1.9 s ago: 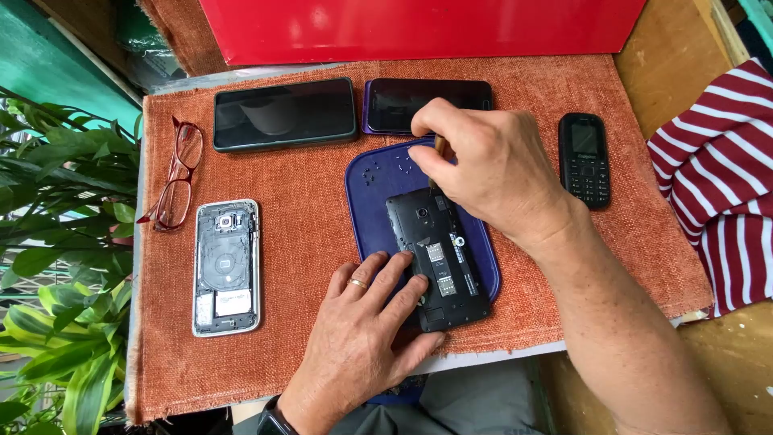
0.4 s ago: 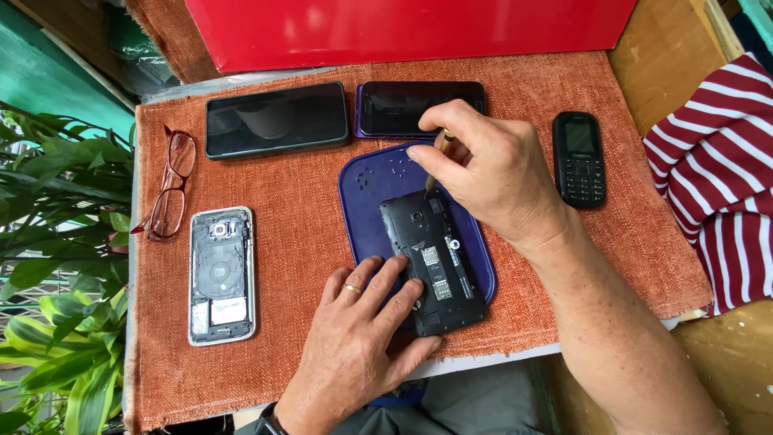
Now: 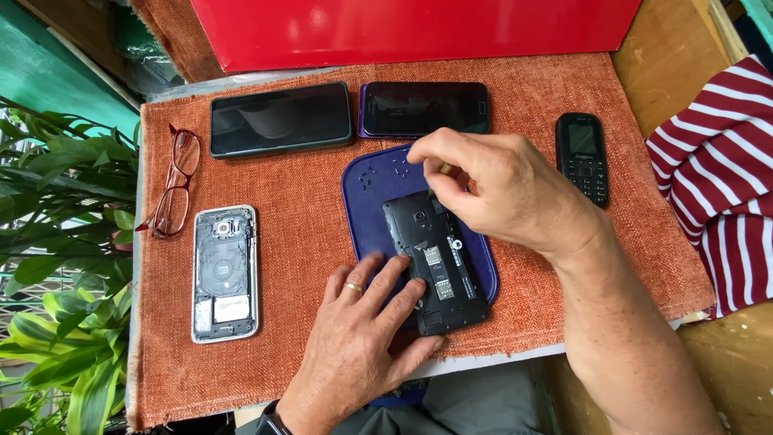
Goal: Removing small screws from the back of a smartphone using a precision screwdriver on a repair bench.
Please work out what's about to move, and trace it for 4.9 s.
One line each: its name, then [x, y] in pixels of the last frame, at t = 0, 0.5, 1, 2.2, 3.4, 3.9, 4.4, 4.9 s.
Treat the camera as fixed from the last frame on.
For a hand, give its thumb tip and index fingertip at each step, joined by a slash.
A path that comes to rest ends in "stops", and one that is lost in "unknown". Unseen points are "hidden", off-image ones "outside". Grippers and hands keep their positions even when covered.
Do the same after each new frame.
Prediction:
left hand: [441, 335]/[419, 284] [443, 339]/[423, 268] stops
right hand: [432, 172]/[413, 160] [417, 178]/[428, 158] [405, 170]/[419, 146] [432, 175]/[400, 141] [414, 181]/[401, 131] [410, 176]/[402, 125] [409, 170]/[407, 134] [414, 168]/[407, 132]

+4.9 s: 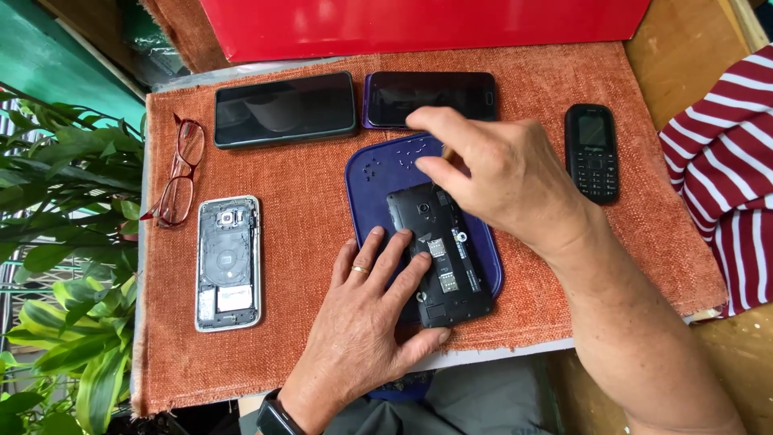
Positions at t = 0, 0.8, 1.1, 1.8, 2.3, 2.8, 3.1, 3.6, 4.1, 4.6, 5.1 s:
right hand: [420, 158]/[413, 120] [423, 159]/[408, 114] [420, 163]/[408, 115] [433, 164]/[401, 112] [438, 157]/[401, 129] [408, 175]/[390, 126] [418, 157]/[400, 125] [439, 165]/[399, 127] [422, 156]/[416, 125] [436, 154]/[404, 125] [425, 160]/[410, 116]

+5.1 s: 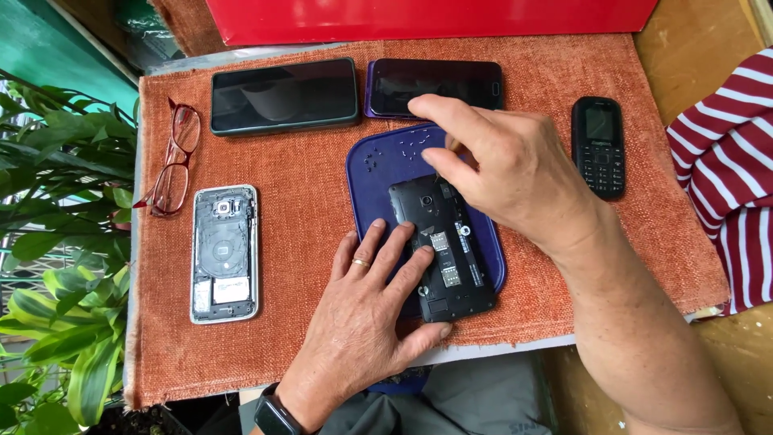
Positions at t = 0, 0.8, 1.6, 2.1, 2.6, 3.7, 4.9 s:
small brass precision screwdriver: [457, 149] [440, 159] [448, 154] [443, 155] [438, 157] hidden hidden
left hand: [449, 326]/[430, 251] [449, 329]/[429, 253] [449, 328]/[426, 253] [471, 392]/[462, 344] [446, 327]/[429, 265] [459, 340]/[440, 264] [452, 328]/[442, 264]
right hand: [429, 150]/[415, 105] [450, 159]/[396, 122] [441, 152]/[406, 116] [431, 158]/[416, 123] [437, 164]/[391, 143] [422, 124]/[436, 137] [422, 153]/[395, 140]

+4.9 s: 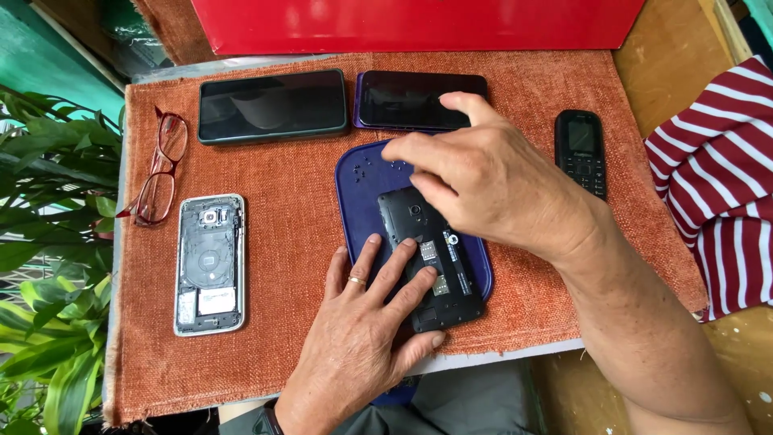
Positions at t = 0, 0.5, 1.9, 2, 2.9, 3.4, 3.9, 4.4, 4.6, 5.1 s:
right hand: [413, 163]/[387, 150] [423, 169]/[388, 146] [408, 162]/[394, 133] [423, 162]/[383, 130] [425, 166]/[382, 131] [411, 163]/[393, 128] [425, 162]/[377, 146] [411, 162]/[382, 142] [423, 171]/[376, 146] [417, 145]/[398, 139]

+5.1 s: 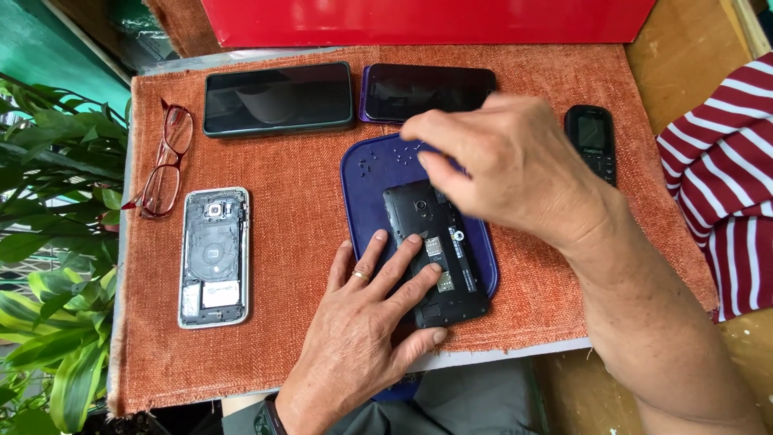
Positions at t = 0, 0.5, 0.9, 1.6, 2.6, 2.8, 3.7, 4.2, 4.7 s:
right hand: [423, 139]/[404, 132] [449, 149]/[412, 142] [426, 143]/[406, 133] [442, 164]/[395, 135] [428, 167]/[391, 127] [423, 157]/[400, 128] [430, 169]/[388, 126] [426, 157]/[435, 141] [422, 158]/[407, 145]

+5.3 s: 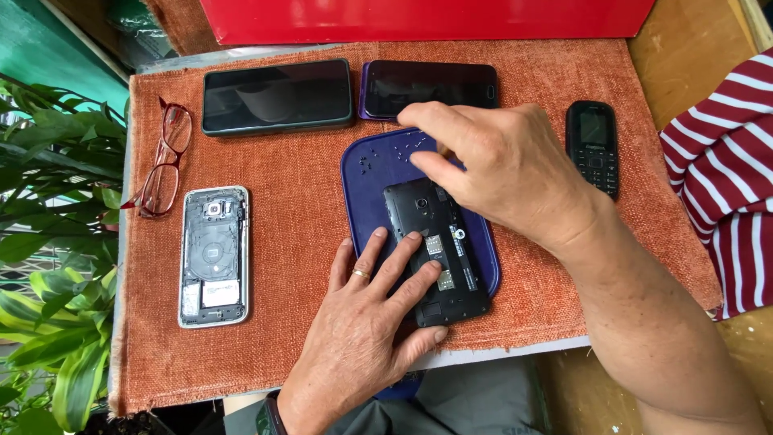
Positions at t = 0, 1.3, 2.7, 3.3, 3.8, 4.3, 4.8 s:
right hand: [418, 150]/[407, 116] [438, 159]/[394, 137] [429, 168]/[390, 107] [408, 167]/[399, 112] [435, 152]/[391, 128] [455, 147]/[436, 140] [414, 143]/[435, 140]

